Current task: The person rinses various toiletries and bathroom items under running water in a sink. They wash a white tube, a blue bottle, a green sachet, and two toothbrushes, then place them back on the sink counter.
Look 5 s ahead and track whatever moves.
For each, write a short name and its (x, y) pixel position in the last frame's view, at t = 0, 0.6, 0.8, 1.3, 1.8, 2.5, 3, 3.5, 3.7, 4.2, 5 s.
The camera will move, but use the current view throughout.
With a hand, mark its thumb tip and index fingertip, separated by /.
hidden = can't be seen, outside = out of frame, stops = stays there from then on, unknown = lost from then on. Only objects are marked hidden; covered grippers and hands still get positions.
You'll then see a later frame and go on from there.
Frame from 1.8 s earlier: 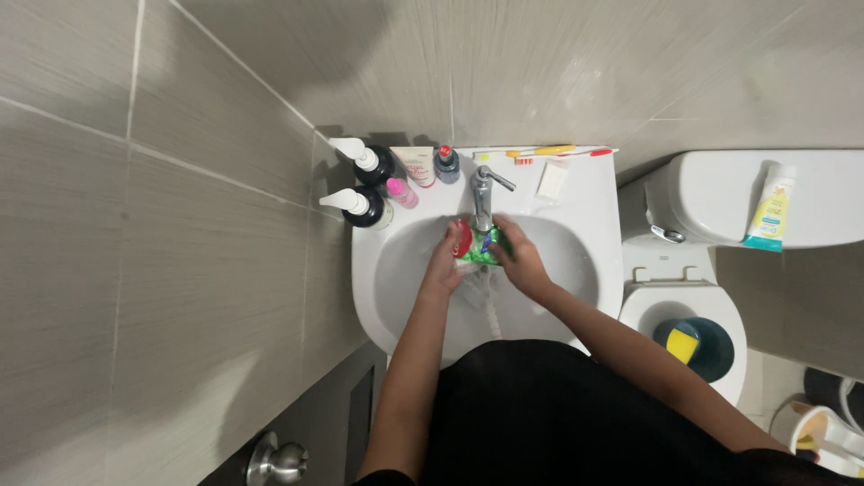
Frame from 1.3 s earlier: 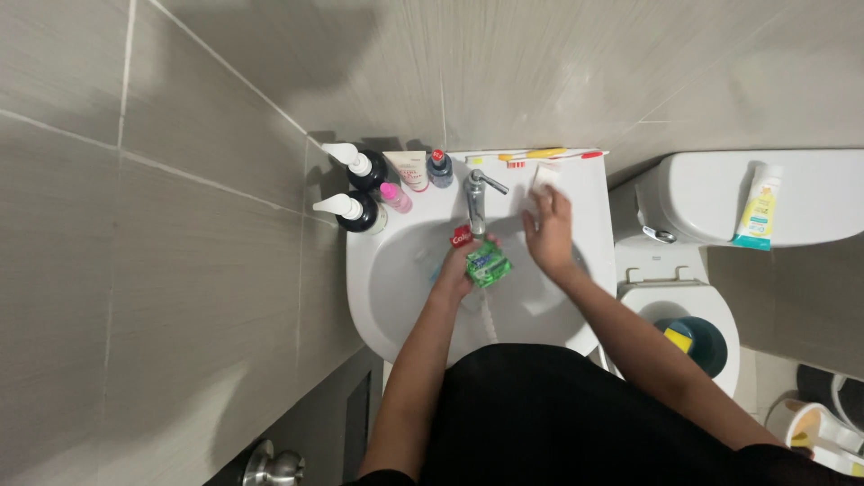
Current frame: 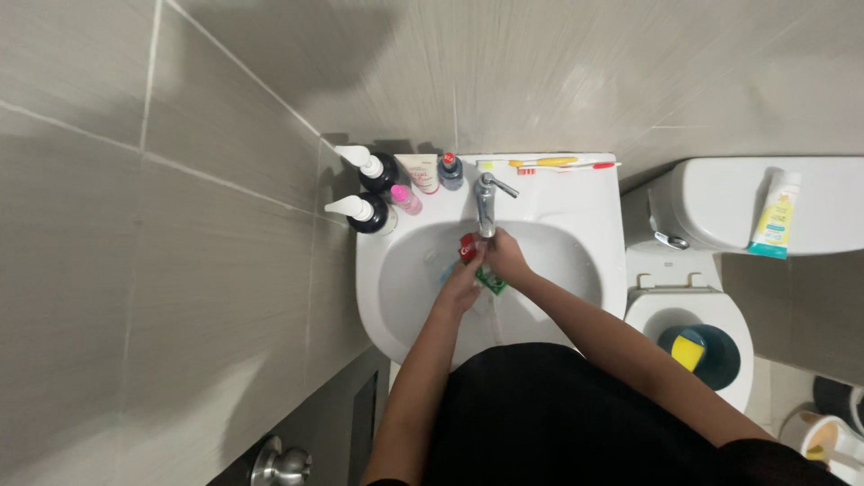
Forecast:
red and green Colgate sachet: (483, 269) (482, 266) (482, 262) (478, 265) (469, 261) (467, 261) (478, 260) (482, 274) (484, 276) (461, 264) (488, 264)
white soap bar: hidden (487, 266) (485, 266) (480, 269) (476, 270) hidden hidden hidden (484, 269) (460, 267) (484, 262)
pair of yellow and red toothbrushes: (556, 165) (551, 166) (548, 184) (536, 228) (503, 282) (482, 287) (501, 285) (498, 284) (504, 286) (510, 284) (512, 255)
left hand: (490, 238)/(479, 248) (503, 249)/(497, 247) (493, 244)/(492, 242) (484, 240)/(485, 247) (480, 240)/(475, 239) (485, 238)/(468, 226) (495, 235)/(481, 222) (482, 224)/(482, 222) (478, 223)/(483, 225) (456, 248)/(450, 244) (493, 227)/(477, 235)
right hand: (477, 242)/(484, 242) (556, 186)/(555, 160) (558, 197)/(555, 183) (545, 251)/(546, 246) (506, 306)/(519, 294) (470, 238)/(478, 252) (495, 226)/(493, 241) (486, 236)/(487, 236) (476, 242)/(480, 239) (483, 246)/(480, 237) (527, 199)/(519, 223)

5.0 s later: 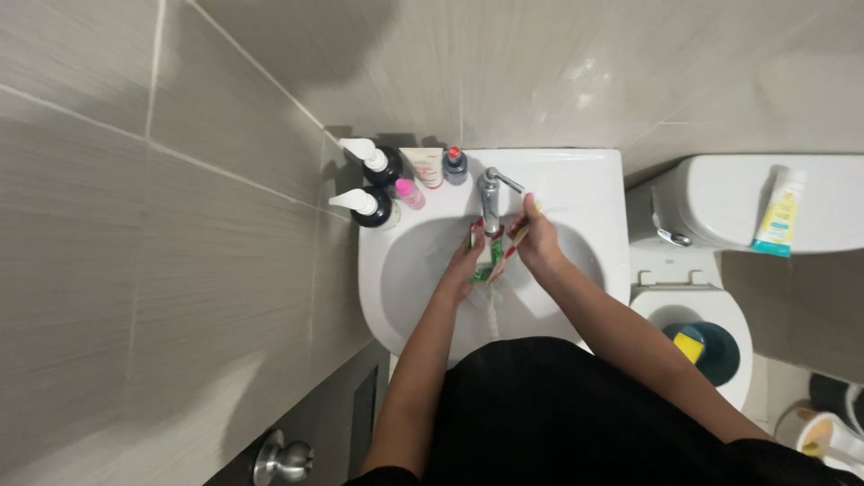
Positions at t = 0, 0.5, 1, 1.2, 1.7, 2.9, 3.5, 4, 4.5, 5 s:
red and green Colgate sachet: (487, 258) (477, 252) (452, 256) (475, 260) (482, 284) (482, 262) (484, 270) (471, 275) (467, 266) (490, 270)
pair of yellow and red toothbrushes: (512, 248) (507, 232) (475, 250) (486, 250) (493, 260) (467, 260) (470, 262) (455, 270) (453, 260) (474, 258)
left hand: (493, 220)/(477, 229) (490, 233)/(486, 228) (457, 238)/(453, 236) (484, 240)/(481, 240) (520, 277)/(491, 241) (487, 271)/(475, 247) (487, 277)/(476, 253) (473, 284)/(461, 261) (475, 273)/(462, 249) (498, 258)/(488, 245)
right hand: (528, 193)/(519, 217) (523, 201)/(514, 207) (482, 233)/(479, 227) (485, 232)/(481, 220) (487, 245)/(486, 240) (501, 210)/(493, 225) (499, 195)/(485, 168) (562, 192)/(589, 167) (490, 231)/(482, 239) (488, 228)/(489, 243)

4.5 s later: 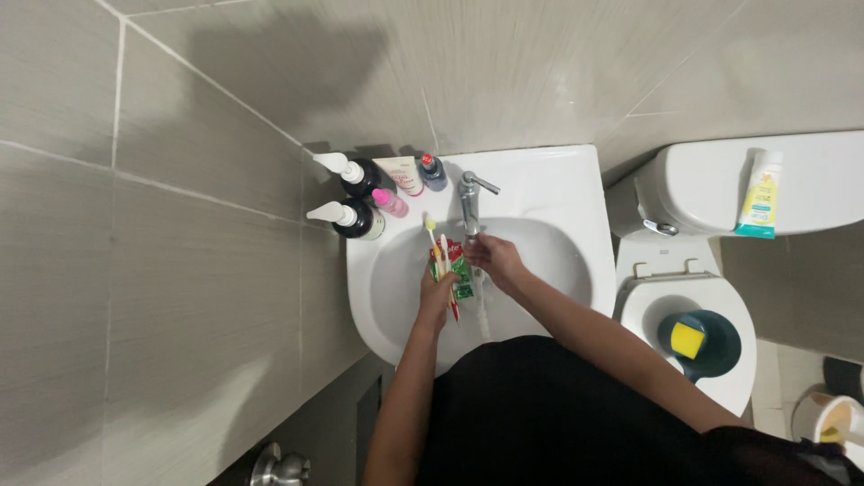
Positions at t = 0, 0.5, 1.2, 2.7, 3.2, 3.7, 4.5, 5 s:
red and green Colgate sachet: (456, 270) (480, 272) (460, 264) (447, 271) (445, 272) (446, 277) (443, 279) (440, 279)
pair of yellow and red toothbrushes: (441, 265) (464, 262) (443, 265) (430, 271) (429, 275) stops
left hand: (463, 276)/(450, 253) (487, 261)/(477, 248) (464, 273)/(450, 258) (454, 279)/(438, 265) (451, 279)/(436, 267) (452, 282)/(438, 270) (450, 288)/(432, 272) (446, 287)/(432, 272)
right hand: (479, 234)/(471, 242) (475, 231)/(477, 246) (571, 298)/(562, 265) (510, 211)/(506, 200) (534, 174)/(572, 148) (550, 197)/(551, 165) (495, 258)/(491, 256) (460, 224)/(454, 232)

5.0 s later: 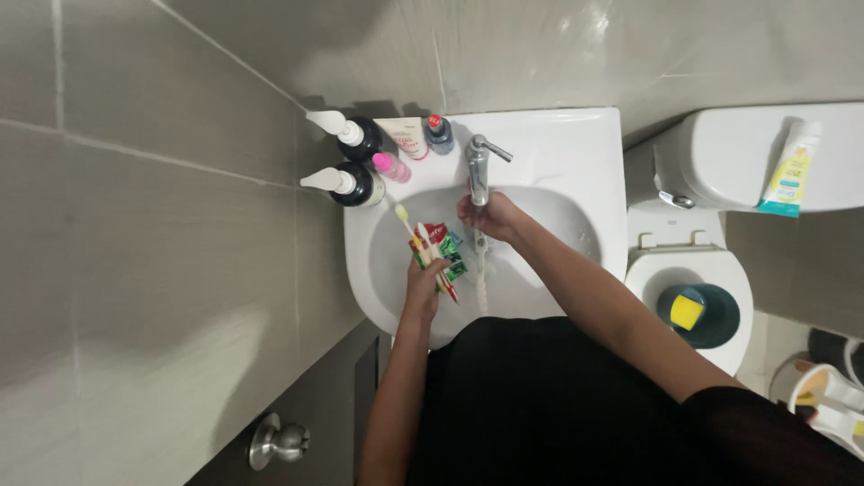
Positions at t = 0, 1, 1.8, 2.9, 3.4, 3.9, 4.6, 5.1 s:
red and green Colgate sachet: (443, 251) (436, 259) (423, 263) (438, 263) (437, 262) (449, 265) (451, 266) (487, 270)
pair of yellow and red toothbrushes: (427, 252) (422, 264) (410, 269) (425, 269) (424, 269) (439, 269) (439, 271) (472, 277)
clear blue bottle with white cap: (451, 243) (451, 243) (451, 243) (485, 223) (477, 232) (561, 155) (511, 118) (511, 118)
left hand: (449, 261)/(435, 244) (445, 270)/(426, 252) (435, 276)/(414, 257) (447, 278)/(429, 255) (444, 277)/(428, 257) (457, 280)/(443, 258) (460, 280)/(445, 260) (499, 290)/(488, 256)
right hand: (466, 192)/(459, 201) (490, 282)/(501, 286) (459, 193)/(459, 197) (469, 254)/(492, 209) (466, 226)/(479, 208) (553, 168)/(582, 140) (537, 146)/(569, 116) (484, 272)/(488, 261)

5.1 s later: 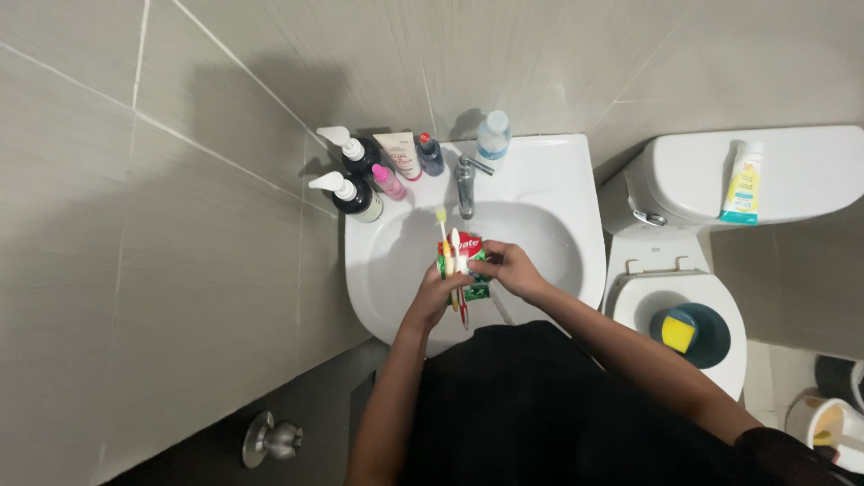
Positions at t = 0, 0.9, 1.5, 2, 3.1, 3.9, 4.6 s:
red and green Colgate sachet: (467, 265) (536, 247) (538, 238) (552, 253) (660, 399) outside outside
white soap bar: hidden hidden hidden (527, 252) (637, 369) outside outside
pair of yellow and red toothbrushes: (454, 270) (518, 266) (544, 265) (548, 269) (639, 401) outside outside
left hand: (478, 280)/(468, 252) (546, 253)/(524, 233) (549, 235)/(533, 221) (563, 246)/(544, 230) (674, 407)/(667, 376) outside outside
right hand: (465, 266)/(469, 258) (553, 235)/(555, 228) (525, 247)/(538, 236) (578, 250)/(565, 243) (699, 461)/(684, 445) outside outside

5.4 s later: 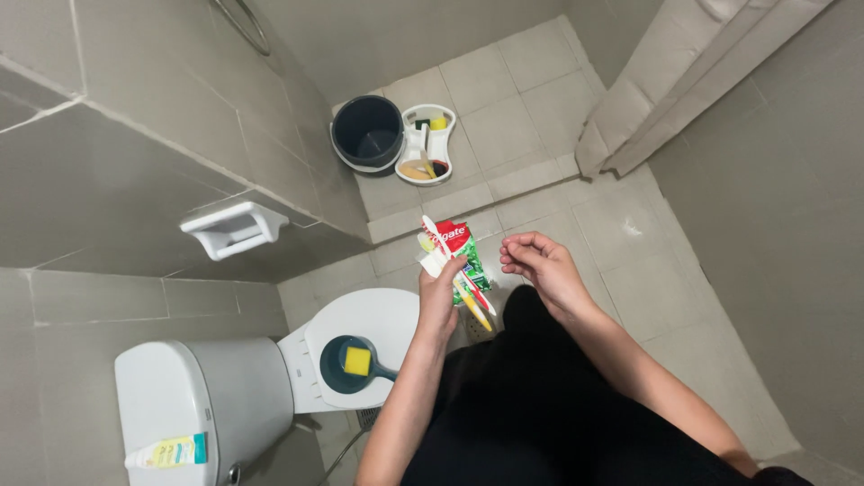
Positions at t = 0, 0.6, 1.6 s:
red and green Colgate sachet: (459, 259) (458, 217) (492, 153)
white soap bar: (433, 263) (432, 221) (467, 161)
pair of yellow and red toothbrushes: (458, 273) (455, 230) (491, 165)
left hand: (466, 255)/(454, 244) (463, 209)/(454, 205) (498, 145)/(483, 145)
right hand: (510, 245)/(505, 241) (504, 190)/(498, 188) (539, 110)/(530, 111)

